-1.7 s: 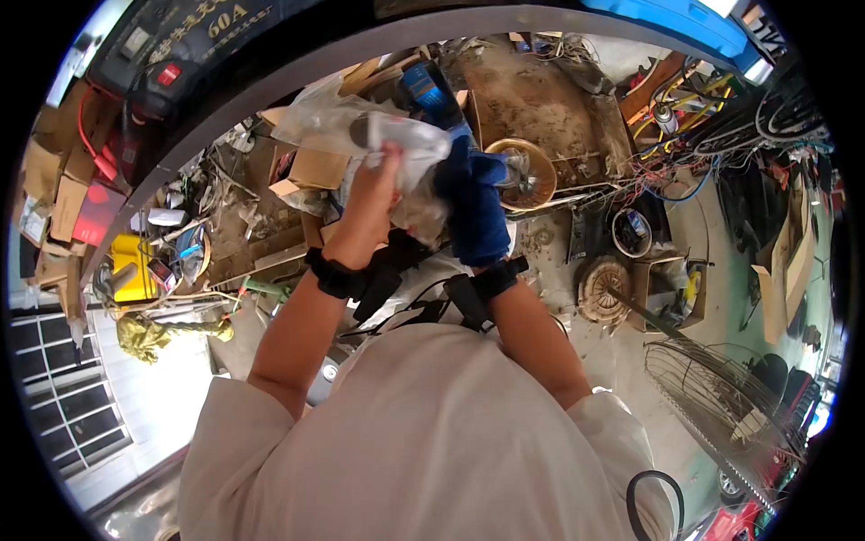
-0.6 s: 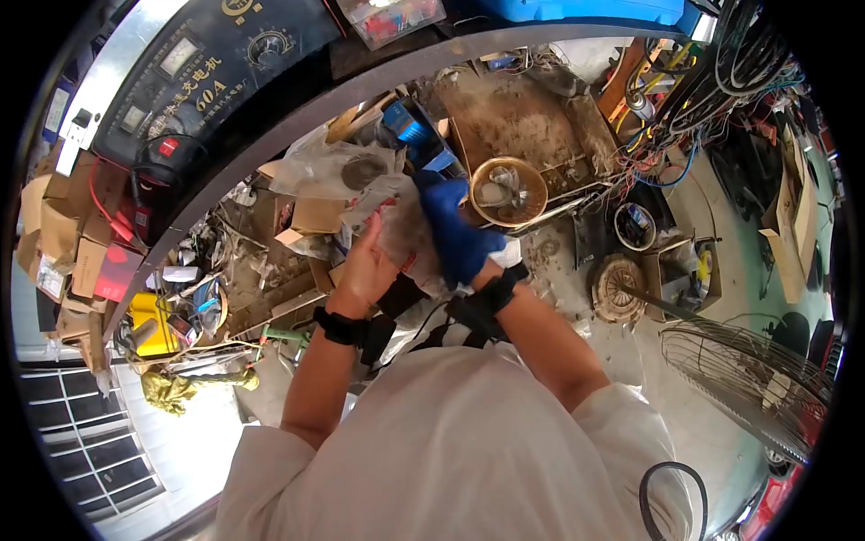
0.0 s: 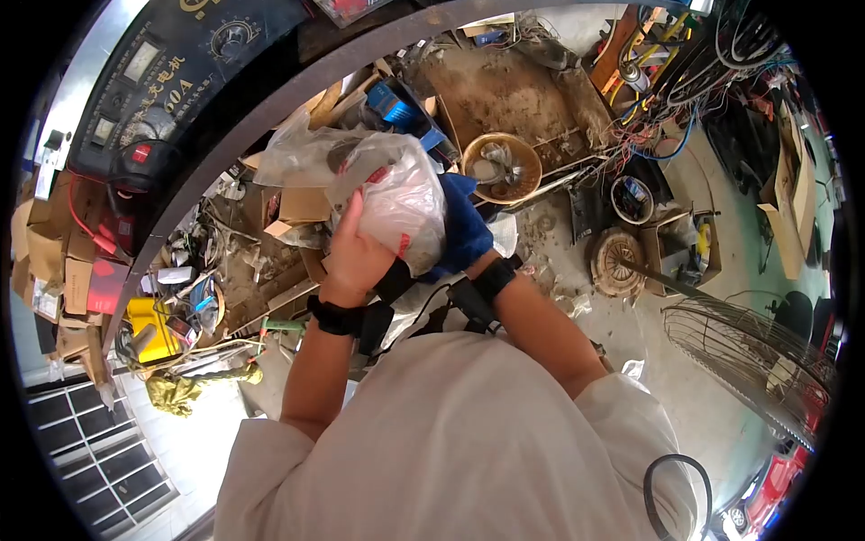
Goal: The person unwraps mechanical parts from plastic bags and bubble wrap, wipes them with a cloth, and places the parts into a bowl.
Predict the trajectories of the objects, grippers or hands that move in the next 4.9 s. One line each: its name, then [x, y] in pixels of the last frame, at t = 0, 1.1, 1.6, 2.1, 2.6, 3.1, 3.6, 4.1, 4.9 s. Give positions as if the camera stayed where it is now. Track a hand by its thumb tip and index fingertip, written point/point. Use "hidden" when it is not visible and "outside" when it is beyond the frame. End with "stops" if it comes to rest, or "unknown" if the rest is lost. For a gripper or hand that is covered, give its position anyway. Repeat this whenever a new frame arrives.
blue cloth: [462, 227] [484, 223] [518, 238] [567, 247] [582, 283] [571, 269] [546, 206] [508, 197] [498, 208]
large part in red-printed plastic bag: [395, 200] [379, 130] [334, 123] [339, 113] stops
round part in labelled clear bag: hidden hidden hidden hidden [489, 168] [491, 151] [520, 175] [499, 170] [459, 161]
left hand: [379, 209]/[387, 190] [366, 132]/[392, 125] [327, 121]/[332, 120] [445, 162]/[443, 152] [478, 189]/[476, 188] [487, 152]/[481, 139] [521, 191]/[532, 165] [476, 200]/[480, 187] [448, 162]/[444, 153]
right hand: [441, 181]/[416, 182] [470, 193]/[467, 203] [503, 232]/[506, 224] [548, 241]/[549, 226] [563, 271]/[568, 256] [555, 260]/[560, 247] [525, 195]/[543, 168] [487, 186]/[494, 163] [477, 182]/[491, 168]

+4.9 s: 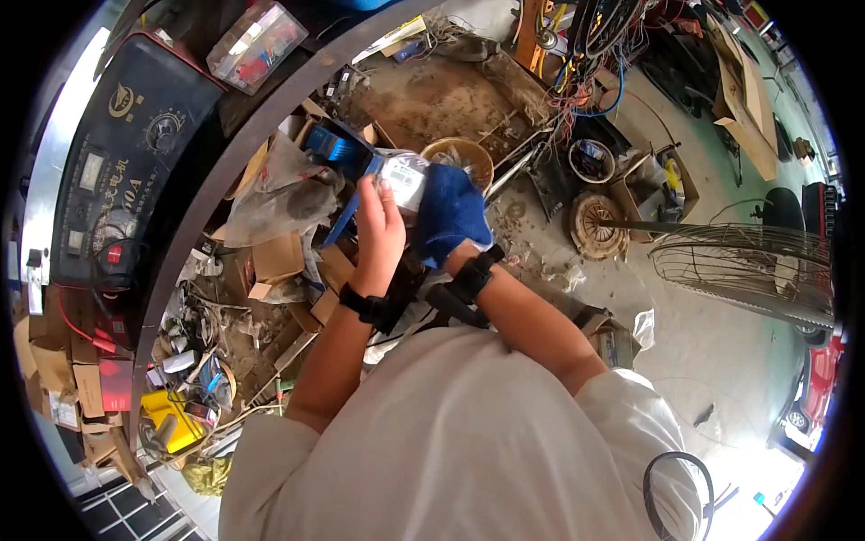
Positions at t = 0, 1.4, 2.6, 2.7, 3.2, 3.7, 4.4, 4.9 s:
blue cloth: [451, 212] [472, 205] [462, 220] [467, 219] [472, 213] [463, 209] [489, 222] [536, 222]
round part in labelled clear bag: [403, 180] [419, 189] [431, 227] [430, 225] [410, 204] [408, 190] [293, 195] [294, 180]
left hand: [389, 184]/[384, 177] [380, 183]/[378, 182] [428, 247]/[438, 205] [424, 246]/[431, 203] [409, 227]/[412, 190] [411, 218]/[411, 181] [282, 196]/[274, 190] [291, 183]/[281, 173]
right hand: [425, 194]/[434, 177] [435, 204]/[445, 167] [438, 211]/[440, 188] [444, 199]/[445, 185] [441, 202]/[444, 183] [433, 197]/[436, 175] [472, 206]/[469, 196] [516, 207]/[516, 202]

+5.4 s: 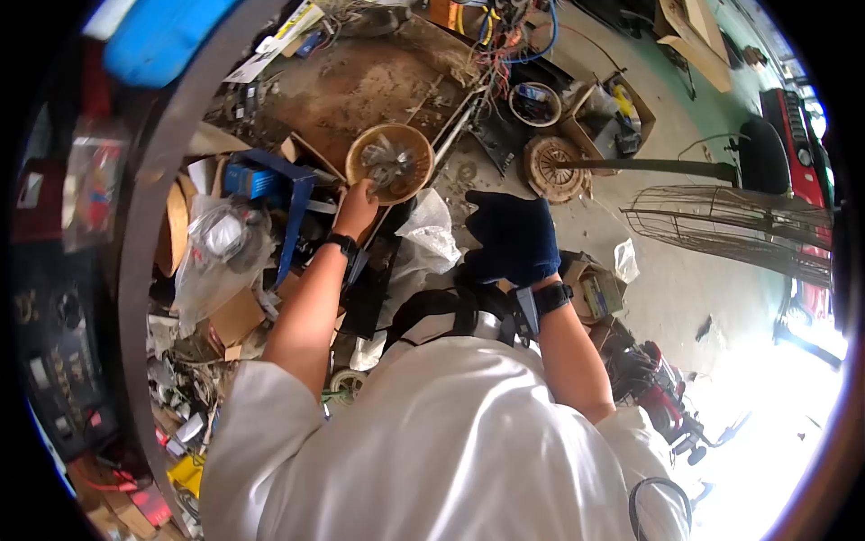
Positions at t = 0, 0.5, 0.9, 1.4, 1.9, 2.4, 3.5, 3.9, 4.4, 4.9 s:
blue cloth: [512, 238] [558, 264] [529, 254] [443, 216] [396, 222] [376, 235] [394, 251] [386, 243] [388, 245] [390, 264]
small plastic-wrapped metal part: [380, 169] [379, 160] [386, 160] [377, 187] [364, 231] [344, 245] [338, 266] [353, 260] [342, 266] [343, 270]
left hand: [374, 198]/[369, 183] [386, 187]/[377, 161] [388, 158]/[387, 153] [408, 193]/[429, 179] [352, 233]/[368, 201] [350, 262]/[331, 216] [348, 272]/[325, 239] [364, 280]/[342, 239] [342, 261]/[333, 238] [354, 275]/[333, 242]
right hand: [491, 244]/[489, 224] [525, 259]/[541, 227] [509, 257]/[510, 224] [408, 192]/[421, 171] [354, 217]/[352, 189] [340, 215]/[337, 213] [354, 267]/[355, 223] [350, 254]/[343, 225] [350, 256]/[351, 221] [354, 278]/[340, 240]

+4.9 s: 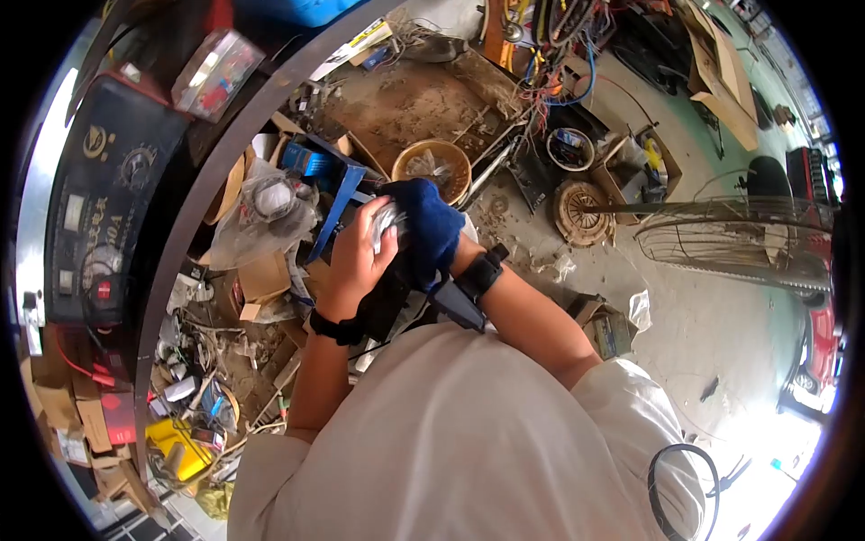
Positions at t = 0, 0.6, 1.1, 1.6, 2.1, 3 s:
blue cloth: [427, 227] [412, 227] [412, 222] [420, 220] [519, 186] [585, 229]
small plastic-wrapped metal part: [387, 225] [365, 223] [367, 202] [319, 199] [316, 189] hidden
left hand: [395, 230]/[384, 198] [377, 222]/[362, 202] [371, 207]/[364, 201] [318, 188]/[318, 193] [319, 185]/[307, 183] [424, 177]/[429, 169]
right hand: [393, 235]/[389, 199] [380, 193]/[382, 206] [388, 186]/[388, 180] [390, 218]/[388, 214] [510, 173]/[517, 168] [577, 212]/[579, 195]

